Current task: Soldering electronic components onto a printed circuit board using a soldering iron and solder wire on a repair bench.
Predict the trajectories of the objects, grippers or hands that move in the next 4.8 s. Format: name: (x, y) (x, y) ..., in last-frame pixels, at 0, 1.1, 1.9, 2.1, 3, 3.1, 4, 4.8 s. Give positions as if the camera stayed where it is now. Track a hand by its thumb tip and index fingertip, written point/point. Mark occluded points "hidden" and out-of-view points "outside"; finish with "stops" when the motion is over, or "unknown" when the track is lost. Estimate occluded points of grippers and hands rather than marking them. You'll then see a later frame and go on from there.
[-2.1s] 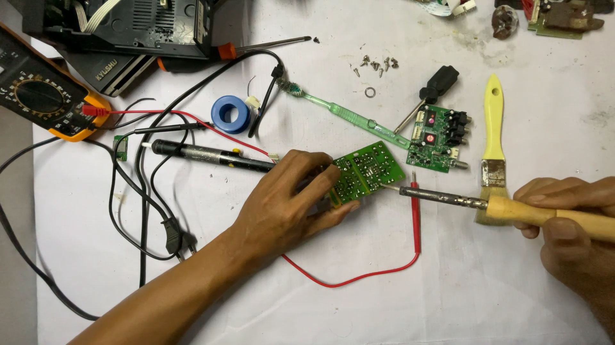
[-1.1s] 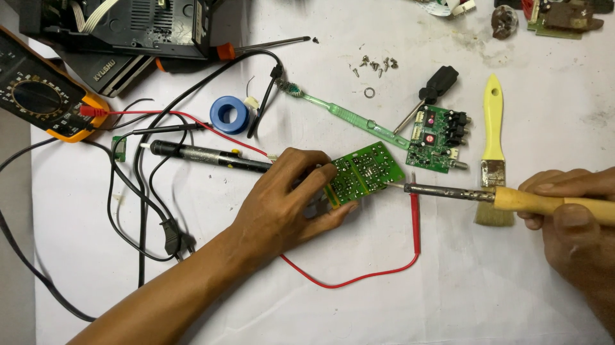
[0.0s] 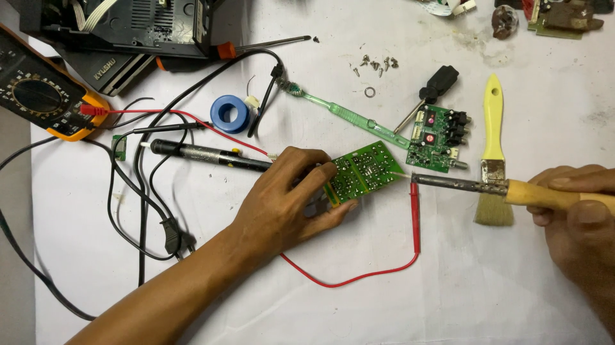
soldering iron with wooden handle: (521, 193) (537, 169) (499, 208) (489, 210) (478, 217) stops
green circuit board with blue and yellow components: (361, 173) (356, 167) (354, 163) (351, 159) stops
left hand: (354, 202)/(334, 171) (344, 188)/(325, 164) stops
right hand: (590, 211)/(563, 190) outside/(579, 166) (549, 230)/(530, 203) (535, 237)/(524, 205) (517, 240)/(509, 216) (518, 241)/(507, 216) (512, 232)/(508, 212) (520, 238)/(509, 216)

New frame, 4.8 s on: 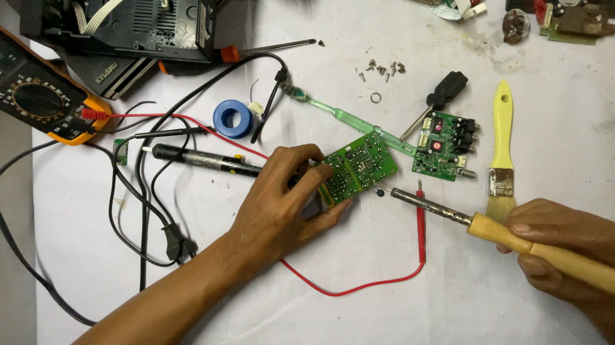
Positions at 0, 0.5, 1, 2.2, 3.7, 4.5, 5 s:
soldering iron with wooden handle: (484, 228) (488, 229) (525, 211) (494, 210) outside outside outside
green circuit board with blue and yellow components: (355, 169) (354, 168) (356, 167) (354, 170) (357, 169) (350, 167) (340, 160)
left hand: (349, 197)/(329, 170) (348, 198)/(328, 170) (349, 196)/(329, 168) (348, 199)/(329, 169) (351, 198)/(334, 168) (323, 186)/(334, 150) (302, 181)/(322, 140)
right hand: (528, 249)/(517, 226) (534, 249)/(522, 227) (586, 230)/(565, 207) (542, 217)/(529, 197) outside outside (543, 173)/(522, 155)

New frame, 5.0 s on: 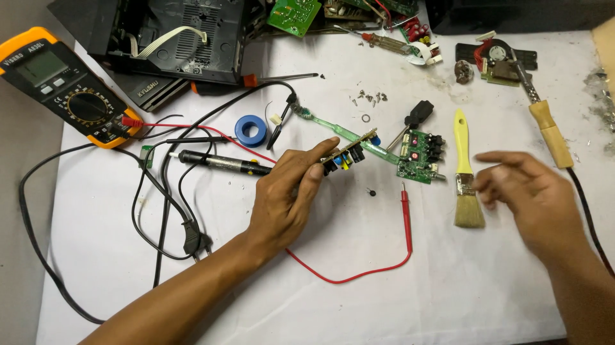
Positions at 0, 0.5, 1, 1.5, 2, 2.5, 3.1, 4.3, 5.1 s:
green circuit board with blue and yellow components: (346, 154) (349, 159) (343, 151) (343, 154) (369, 181) (376, 186) (373, 190) stops
small black electronic component: (372, 193) (371, 193) (368, 192) (399, 188) (405, 193) (395, 193) (392, 192) (393, 194) hidden
left hand: (317, 170)/(331, 140) (316, 174)/(329, 143) (307, 164)/(326, 141) (307, 164)/(328, 145) (343, 191)/(358, 166) (351, 197)/(366, 176) (353, 201)/(365, 178) (357, 205)/(368, 183) (358, 208)/(369, 187)
right hand: (493, 175)/(476, 164) (374, 196)/(380, 189) (370, 194)/(373, 188) (404, 199)/(410, 185) (411, 201)/(418, 184) (400, 203)/(409, 187) (395, 197)/(400, 183) (395, 198)/(399, 187) (392, 208)/(396, 179)

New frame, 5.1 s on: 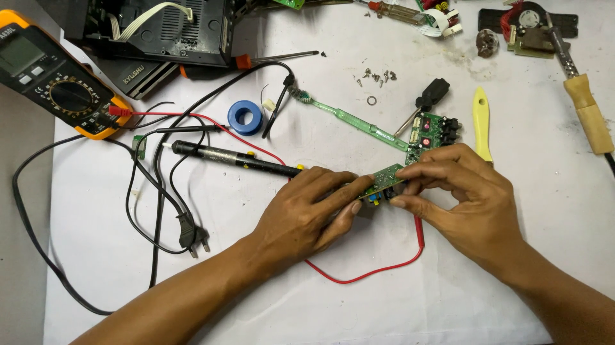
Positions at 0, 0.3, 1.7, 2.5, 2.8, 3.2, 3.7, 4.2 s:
green circuit board with blue and yellow components: (378, 184) (374, 191) (371, 199) (372, 196) (370, 192) (368, 180) stops
left hand: (357, 203)/(369, 180) (373, 215)/(363, 184) (382, 217)/(358, 197) (381, 212)/(363, 189) (379, 199)/(361, 186) (381, 196)/(361, 173) stops
right hand: (396, 202)/(402, 170) (385, 207)/(395, 184) (385, 213)/(395, 197) (383, 208)/(394, 191) (382, 199)/(391, 182) (384, 185)/(390, 167) (388, 184)/(390, 164) (391, 186)/(391, 167)

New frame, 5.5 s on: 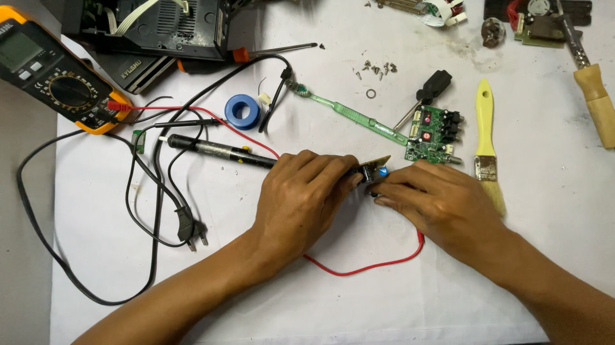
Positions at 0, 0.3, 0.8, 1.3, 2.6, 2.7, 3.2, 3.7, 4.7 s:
small black electronic component: (373, 195) (374, 196) (388, 192) (394, 187) (378, 176) (378, 176) hidden hidden hidden
left hand: (355, 170)/(353, 165) (356, 170)/(352, 165) (357, 174)/(354, 165) (360, 182)/(352, 166) (367, 187)/(349, 169) (368, 187)/(349, 169) (374, 189)/(350, 170) stops
right hand: (378, 196)/(379, 190) (376, 199)/(378, 191) (392, 196)/(392, 187) (398, 193)/(399, 182) (384, 182)/(382, 169) (384, 182)/(382, 169) (379, 183)/(384, 174) (379, 183)/(380, 173) (387, 176)/(378, 169)

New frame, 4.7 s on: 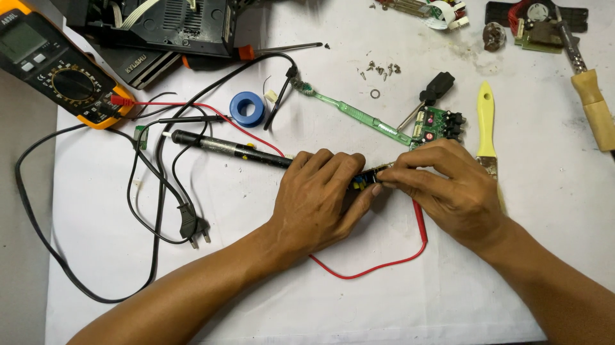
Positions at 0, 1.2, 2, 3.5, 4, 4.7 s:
soldering iron with wooden handle: (586, 84) (586, 84) (586, 84) (551, 190) (518, 210) (516, 214)
green circuit board with blue and yellow components: (365, 177) (361, 172) (362, 174) (385, 192) stops
left hand: (378, 185)/(358, 169) (377, 177)/(351, 166) (376, 178)/(351, 169) (395, 212)/(370, 201) (396, 213)/(371, 209) (392, 208)/(372, 212)
right hand: (392, 175)/(383, 168) (390, 163)/(383, 159) (385, 166)/(384, 160) (568, 209)/(570, 171) (541, 230)/(539, 194) (540, 234)/(536, 194)

